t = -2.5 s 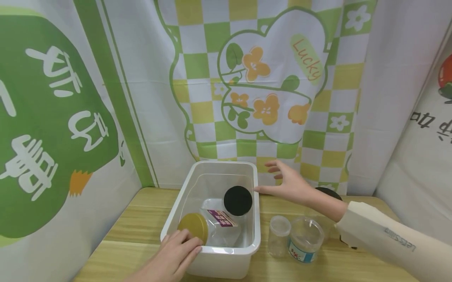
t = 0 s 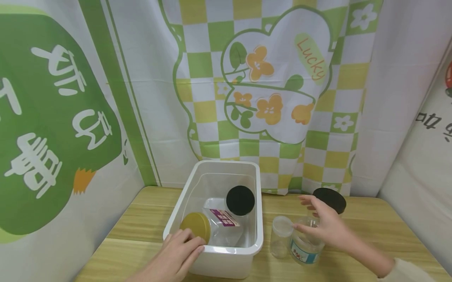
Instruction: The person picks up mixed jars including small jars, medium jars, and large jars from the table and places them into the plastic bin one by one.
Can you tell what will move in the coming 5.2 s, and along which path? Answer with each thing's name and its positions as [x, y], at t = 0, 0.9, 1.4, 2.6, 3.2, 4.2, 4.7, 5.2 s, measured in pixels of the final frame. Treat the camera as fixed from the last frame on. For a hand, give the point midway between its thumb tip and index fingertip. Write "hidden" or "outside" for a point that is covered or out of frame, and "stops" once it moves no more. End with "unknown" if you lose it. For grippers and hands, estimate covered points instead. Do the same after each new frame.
small clear jar with translucent white lid: [281, 237] [281, 237] [281, 237] [281, 233] [282, 229] [285, 221] [284, 213] [284, 205]
right hand: [287, 209] [275, 220] [271, 223] [270, 221] [270, 217] [273, 209] [271, 202] [272, 193]

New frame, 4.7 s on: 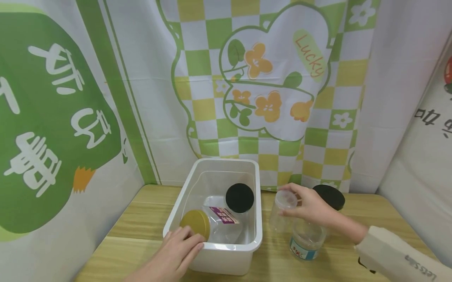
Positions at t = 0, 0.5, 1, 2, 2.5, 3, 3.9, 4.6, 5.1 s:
small clear jar with translucent white lid: [283, 211] [283, 202] [282, 197] [279, 192] [274, 187] [266, 188] [247, 196] [244, 208] [244, 217]
right hand: [270, 199] [271, 191] [271, 186] [266, 180] [261, 177] [252, 178] [236, 187] [232, 201] [233, 211]

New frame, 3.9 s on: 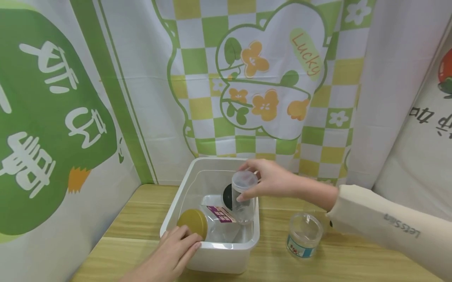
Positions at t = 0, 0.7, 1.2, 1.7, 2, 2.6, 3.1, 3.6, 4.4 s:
small clear jar with translucent white lid: [244, 196] [241, 207] [241, 216] [242, 219] [234, 237] stops
right hand: [233, 186] [229, 200] [230, 210] [231, 213] [232, 207] [242, 204] [250, 203] [257, 205] [274, 209]

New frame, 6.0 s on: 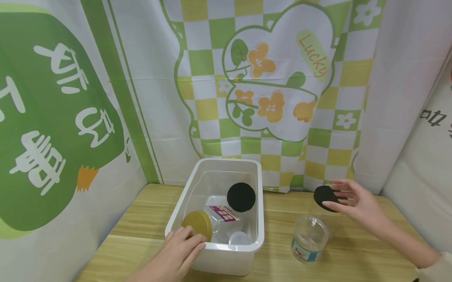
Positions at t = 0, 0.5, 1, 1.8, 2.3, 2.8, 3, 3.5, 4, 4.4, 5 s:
tall clear jar with black lid: [325, 213] [325, 213] [325, 213] [325, 212] [323, 213] [322, 213] [322, 213] [323, 212] [328, 212] [332, 212] [335, 210]

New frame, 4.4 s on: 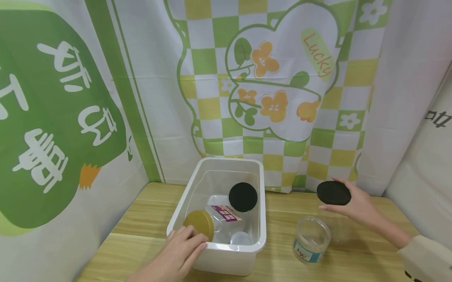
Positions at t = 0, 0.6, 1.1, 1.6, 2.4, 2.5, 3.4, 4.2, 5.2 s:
tall clear jar with black lid: [335, 213] [338, 212] [338, 206] [332, 201] [314, 184] [311, 182] [298, 174] [285, 165] [261, 160]
right hand: [319, 190] [316, 189] [312, 184] [307, 177] [288, 165] [287, 163] [272, 157] [259, 148] [236, 143]

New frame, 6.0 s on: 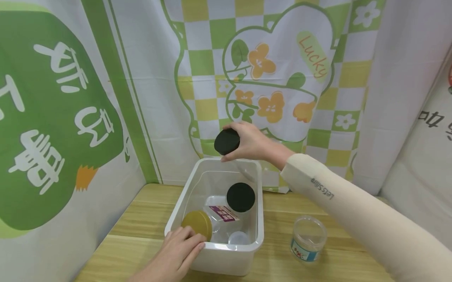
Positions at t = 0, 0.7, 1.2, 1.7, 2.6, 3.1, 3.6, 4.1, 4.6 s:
tall clear jar with black lid: [241, 159] [226, 161] [218, 163] [215, 165] [211, 168] [214, 191] stops
right hand: [216, 143] [204, 146] [200, 145] [198, 146] [196, 147] [199, 146] [206, 148] [212, 150] [219, 155]

